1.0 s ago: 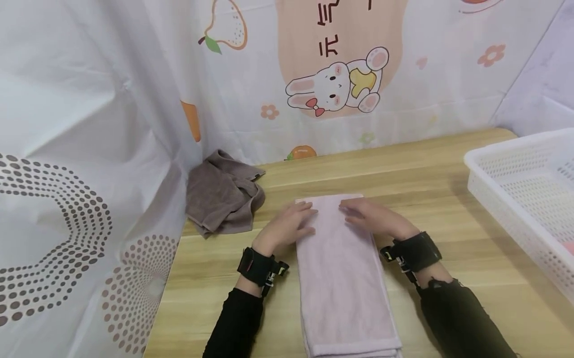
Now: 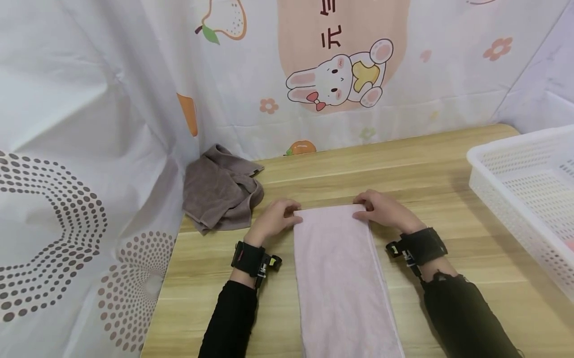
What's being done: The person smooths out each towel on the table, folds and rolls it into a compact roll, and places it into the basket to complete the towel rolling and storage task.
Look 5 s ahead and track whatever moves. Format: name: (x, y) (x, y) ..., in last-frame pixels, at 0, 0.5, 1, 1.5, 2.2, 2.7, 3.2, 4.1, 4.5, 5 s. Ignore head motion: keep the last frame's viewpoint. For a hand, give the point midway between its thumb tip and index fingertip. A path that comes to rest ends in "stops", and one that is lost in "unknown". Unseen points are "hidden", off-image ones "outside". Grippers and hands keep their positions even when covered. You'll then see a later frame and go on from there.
light pink towel: (343, 283) (344, 282) (343, 284) (344, 287) (344, 290) (347, 295) (347, 293) (340, 285) stops
left hand: (307, 214) (310, 216) (310, 220) (305, 228) (310, 231) (315, 235) (308, 235) (303, 225) (303, 229) (305, 233)
right hand: (360, 211) (356, 212) (358, 213) (363, 220) (364, 228) (343, 229) (357, 227) (363, 222) (363, 226) (361, 229)

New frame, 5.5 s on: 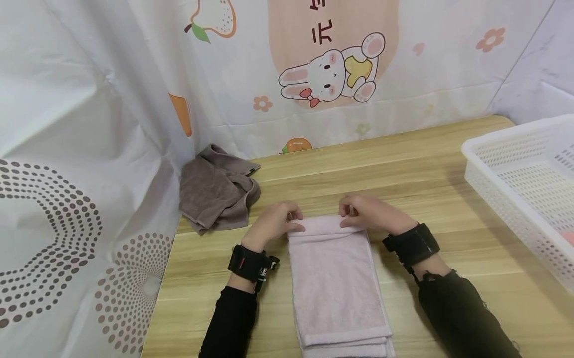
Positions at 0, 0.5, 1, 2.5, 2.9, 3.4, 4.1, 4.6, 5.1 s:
light pink towel: (337, 283) (338, 283) (336, 277) (326, 263) (327, 264) (326, 264) (329, 250) stops
left hand: (309, 227) (304, 230) (302, 229) (298, 230) (308, 224) (306, 228) (306, 229) (303, 232) (303, 244)
right hand: (349, 224) (358, 225) (357, 222) (349, 227) (341, 226) (345, 226) (350, 227) (352, 230) (347, 236)

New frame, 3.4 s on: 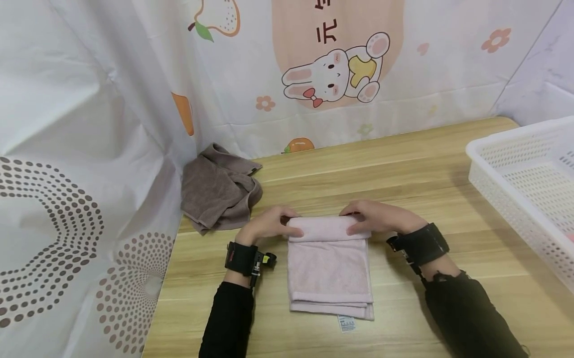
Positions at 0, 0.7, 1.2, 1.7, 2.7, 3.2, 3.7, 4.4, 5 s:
light pink towel: (329, 265) (332, 251) (332, 249) (334, 253) (336, 253) (336, 254) (330, 239) (326, 227) (328, 233)
left hand: (308, 228) (309, 230) (306, 233) (306, 245) (314, 243) (314, 248) (313, 237) (315, 231) (319, 233)
right hand: (348, 227) (354, 228) (356, 230) (350, 237) (351, 236) (352, 239) (347, 233) (343, 216) (348, 222)

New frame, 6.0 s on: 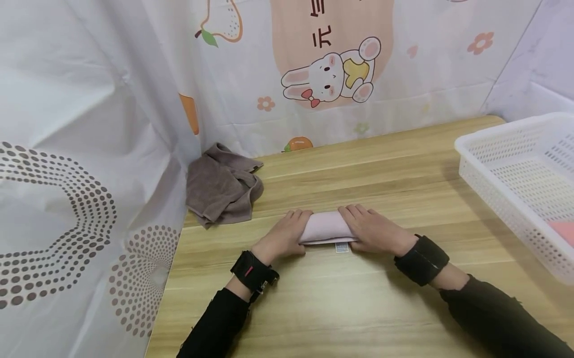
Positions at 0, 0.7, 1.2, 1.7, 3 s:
light pink towel: (326, 227) (339, 224) (357, 213) (382, 197) hidden
left hand: (313, 232) (327, 230) (343, 221) (365, 207) unknown
right hand: (352, 227) (365, 223) (382, 214) (411, 197) unknown

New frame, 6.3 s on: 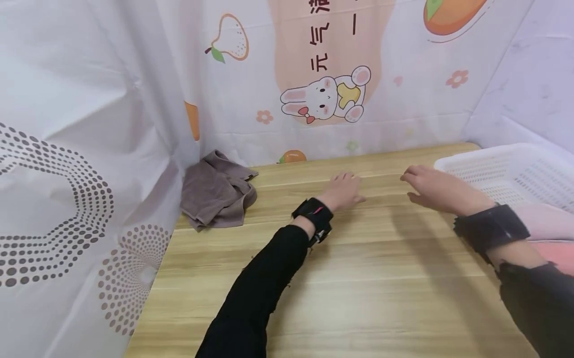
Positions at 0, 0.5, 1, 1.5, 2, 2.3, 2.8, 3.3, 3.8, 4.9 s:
brown towel: (218, 191) (218, 191) (218, 191) (218, 191) (217, 188) (231, 198) (248, 206) (263, 218) (294, 219) (307, 222)
left hand: (372, 188) (329, 209) (303, 212) (268, 211) (252, 211) (272, 222) (300, 241) (307, 244) (268, 233) (269, 200)
right hand: (413, 188) (380, 221) (344, 218) (302, 216) (291, 214) (282, 213) (291, 207) (310, 212) (347, 206) (343, 205)

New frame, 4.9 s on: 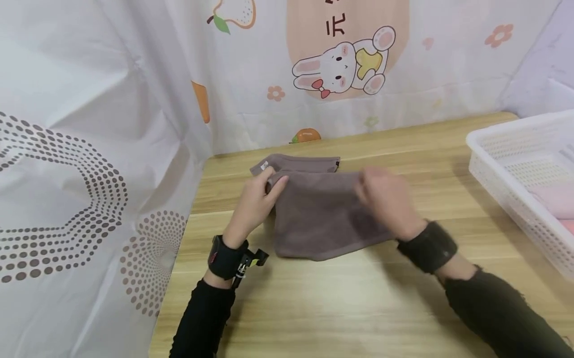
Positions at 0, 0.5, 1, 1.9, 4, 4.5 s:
brown towel: (325, 207) (332, 203) (327, 205) (341, 193) (346, 202) (343, 255)
left hand: (285, 185) (315, 207) (276, 222) (235, 187) (87, 201) (147, 198)
right hand: (364, 188) (304, 250) (353, 219) (422, 171) unknown

